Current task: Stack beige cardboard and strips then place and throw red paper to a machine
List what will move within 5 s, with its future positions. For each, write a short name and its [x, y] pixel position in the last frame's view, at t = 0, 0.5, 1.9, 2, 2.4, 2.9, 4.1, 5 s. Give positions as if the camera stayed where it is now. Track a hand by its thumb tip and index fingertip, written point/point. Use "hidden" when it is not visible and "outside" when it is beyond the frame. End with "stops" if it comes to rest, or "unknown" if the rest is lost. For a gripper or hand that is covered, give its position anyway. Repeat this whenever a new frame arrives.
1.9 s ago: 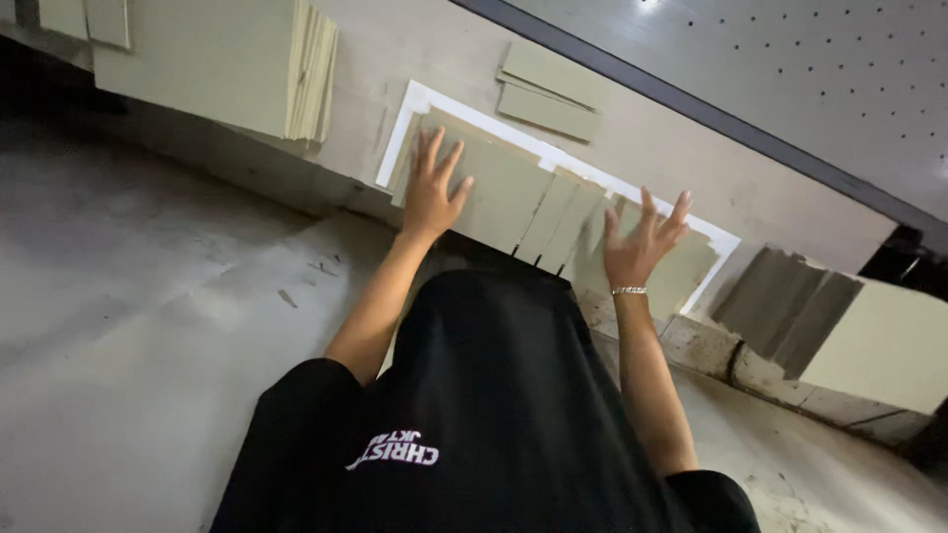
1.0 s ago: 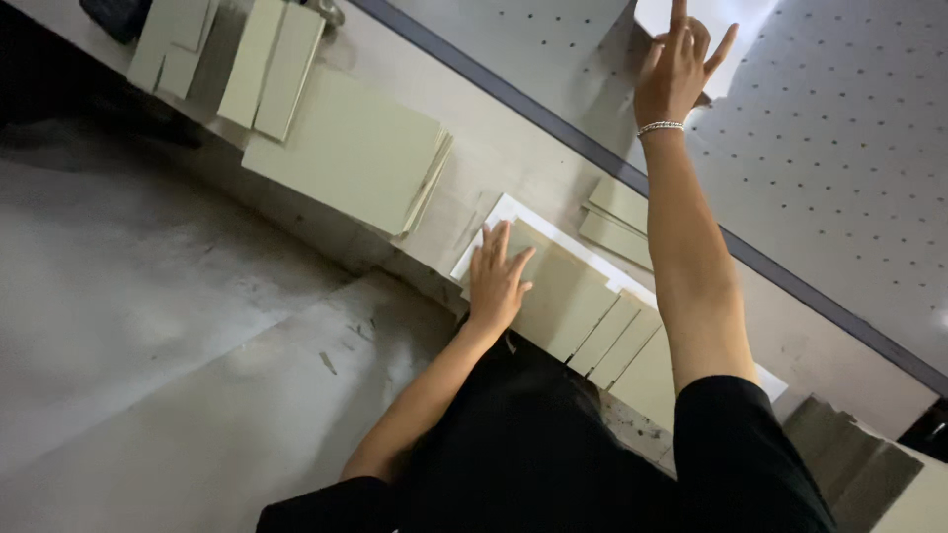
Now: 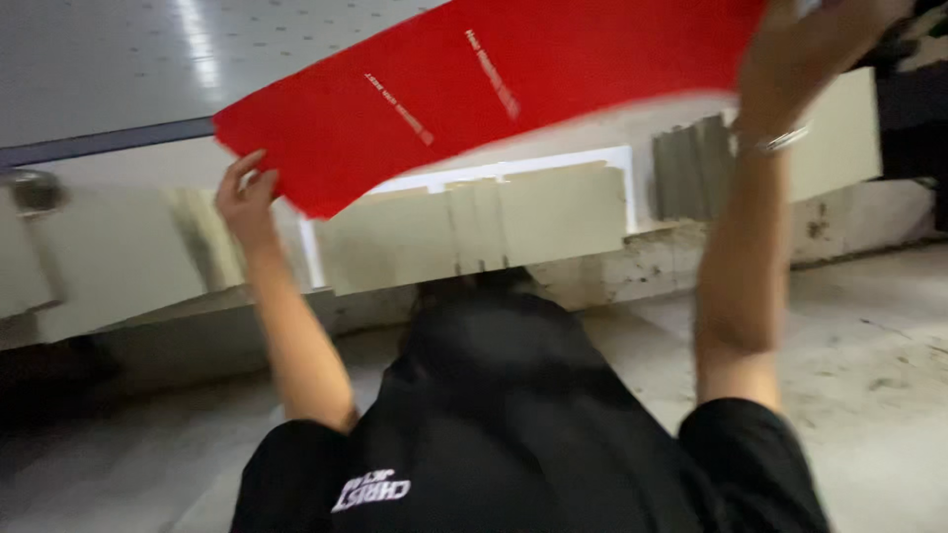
red paper sheet with white back: [481, 81] [454, 241] [461, 234] [459, 235] [453, 231] [451, 232] [456, 223] [455, 223]
left hand: [271, 171]/[262, 154] [292, 260]/[287, 227] [306, 262]/[299, 222] [306, 262]/[300, 222] [305, 256]/[301, 218] [303, 254]/[300, 215] [344, 220]/[303, 199] [359, 227]/[332, 200]

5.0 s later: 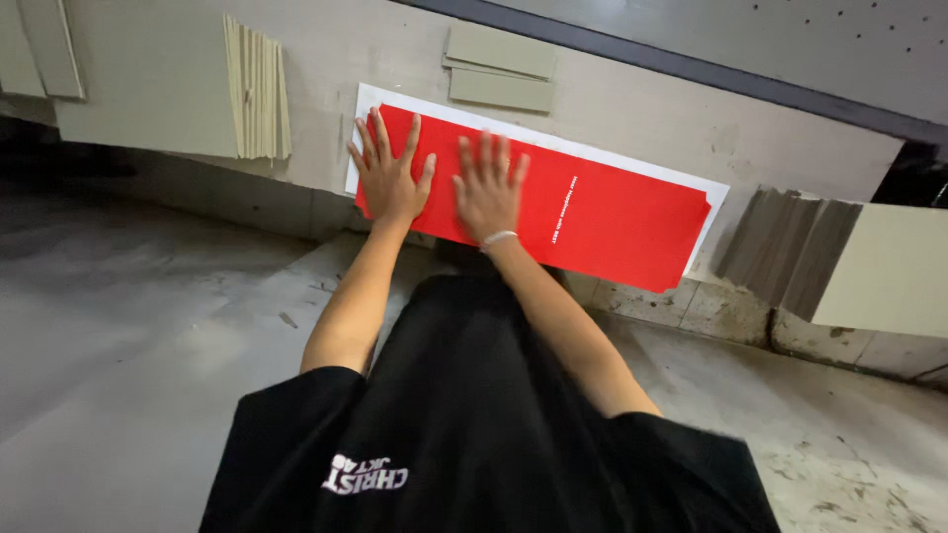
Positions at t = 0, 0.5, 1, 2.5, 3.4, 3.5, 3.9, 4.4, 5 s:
red paper sheet with white back: [533, 195] [531, 198] [528, 202] outside outside outside outside outside hidden
beige cardboard panel: [892, 271] [892, 271] [892, 271] [892, 271] [892, 271] [892, 271] [926, 282] [656, 246] [634, 224]
left hand: [433, 154]/[418, 114] [436, 154]/[417, 115] [498, 254]/[524, 230] unknown
right hand: [461, 174]/[468, 138] [635, 192]/[683, 165] [550, 256]/[534, 224] outside [788, 310]/[811, 287] [851, 342]/[902, 290] [890, 338]/[891, 302] [625, 272]/[610, 252] [588, 262]/[580, 227]

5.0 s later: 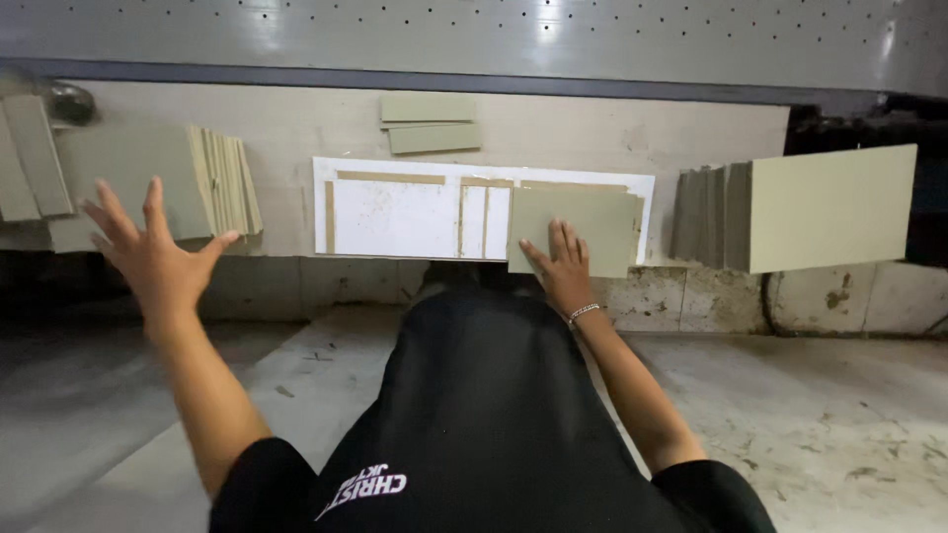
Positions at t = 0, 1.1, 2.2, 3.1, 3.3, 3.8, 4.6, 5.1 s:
beige cardboard panel: [130, 184] [105, 201] [386, 222] stops
narrow beige cardboard strip: [428, 108] [428, 108] [428, 108] [417, 107] [421, 106] [472, 92] [499, 219] [498, 218]
narrow beige cardboard strip: [436, 138] [436, 138] [436, 138] [429, 139] [434, 137] [441, 139] [475, 215] [474, 216]
left hand: [232, 233]/[161, 183] [100, 250]/[102, 214] [426, 265]/[439, 251] [411, 162]/[410, 143] [408, 151]/[404, 129] [406, 152]/[405, 133] [477, 260]/[475, 228] [475, 255]/[472, 229]
right hand: [540, 272]/[522, 240] [540, 286]/[517, 247] [529, 279]/[513, 233] [437, 131]/[430, 95] [440, 127]/[436, 98] [481, 126]/[486, 99] [493, 251]/[505, 222] [492, 251]/[503, 220]

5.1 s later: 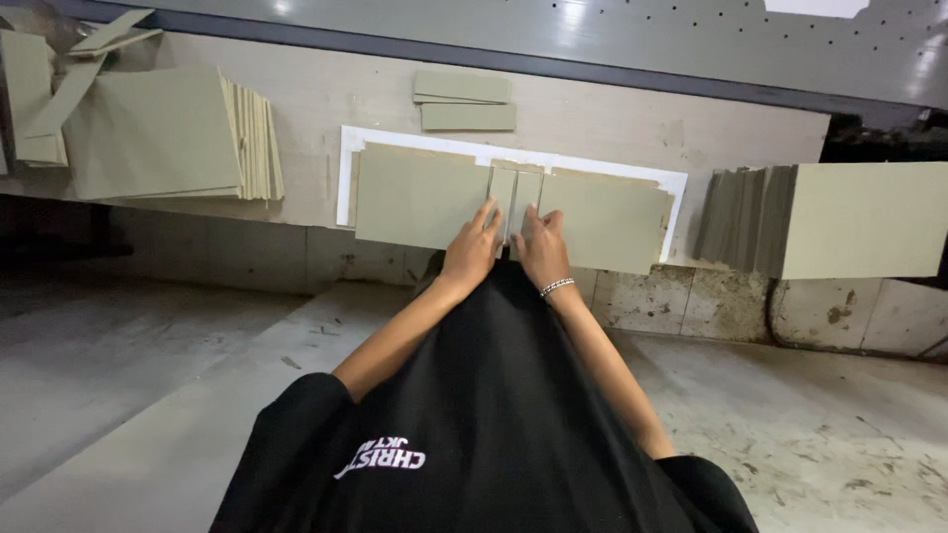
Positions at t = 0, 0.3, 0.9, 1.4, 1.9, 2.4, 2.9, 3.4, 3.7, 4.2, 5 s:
red paper sheet with white back: [816, 7] [816, 7] [816, 7] [816, 7] [816, 7] outside [638, 83] [591, 163] [479, 225] [505, 224] [509, 221]
left hand: [500, 240]/[500, 213] [497, 237]/[498, 211] [500, 235]/[507, 195] [481, 204]/[478, 169] [418, 238]/[408, 222] [432, 193]/[430, 174] [424, 89]/[411, 81] [349, 169]/[351, 161] [298, 201]/[308, 175] [332, 192]/[348, 166] [339, 193]/[353, 164]
right hand: [516, 238]/[530, 206] [514, 228]/[527, 208] [509, 219]/[527, 175] [561, 167]/[583, 143] [597, 2]/outside outside unknown

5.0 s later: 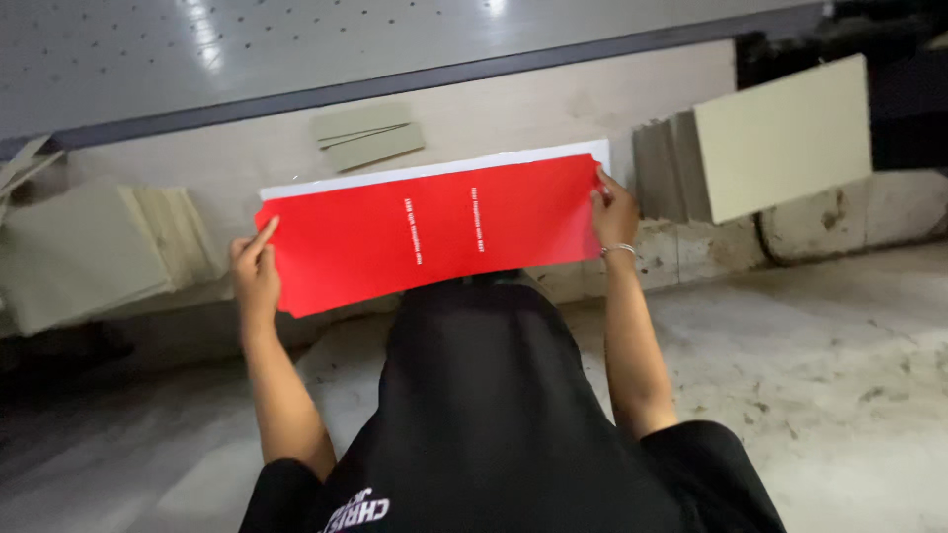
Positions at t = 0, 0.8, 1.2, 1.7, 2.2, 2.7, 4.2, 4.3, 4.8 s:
red paper sheet with white back: [440, 228] [432, 231] [430, 230] [430, 231] [426, 225] [429, 225] [432, 230] [433, 230] [412, 180]
left hand: [266, 248]/[271, 217] [278, 248]/[281, 212] [277, 247]/[279, 212] [377, 224]/[367, 191] [317, 219]/[288, 194] [312, 221]/[289, 197] [425, 280]/[443, 255] [417, 271]/[443, 256] [280, 213]/[265, 207]
right hand: [591, 194]/[596, 167] [584, 193]/[588, 168] [584, 194]/[589, 169] [489, 189]/[501, 182] [527, 169]/[556, 135] [503, 196]/[513, 157] [477, 262]/[440, 245] [475, 262]/[440, 246] [597, 169]/[604, 158]

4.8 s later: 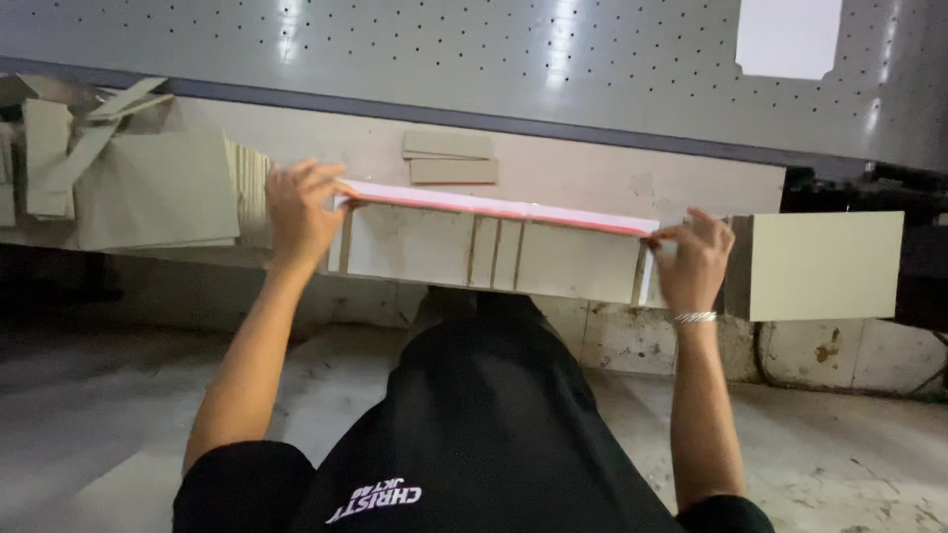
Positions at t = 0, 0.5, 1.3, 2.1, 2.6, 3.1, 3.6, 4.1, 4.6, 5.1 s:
red paper sheet with white back: [496, 210] outside outside outside outside hidden hidden hidden hidden hidden
beige cardboard panel: [825, 265] [825, 265] [825, 265] [849, 269] [651, 234] [582, 280] [585, 267] stops
beige cardboard panel: [156, 190] [156, 190] [156, 190] [156, 190] [156, 190] [156, 190] [156, 190] [148, 191] [405, 255] [414, 246]
left hand: [361, 207]/[353, 198] outside [470, 269]/[455, 270] [467, 268]/[458, 269] [456, 254]/[445, 254] [340, 247]/[340, 245] [270, 253]/[230, 198] [196, 234]/[198, 207] [443, 306]/[453, 294] [449, 296]/[457, 287]

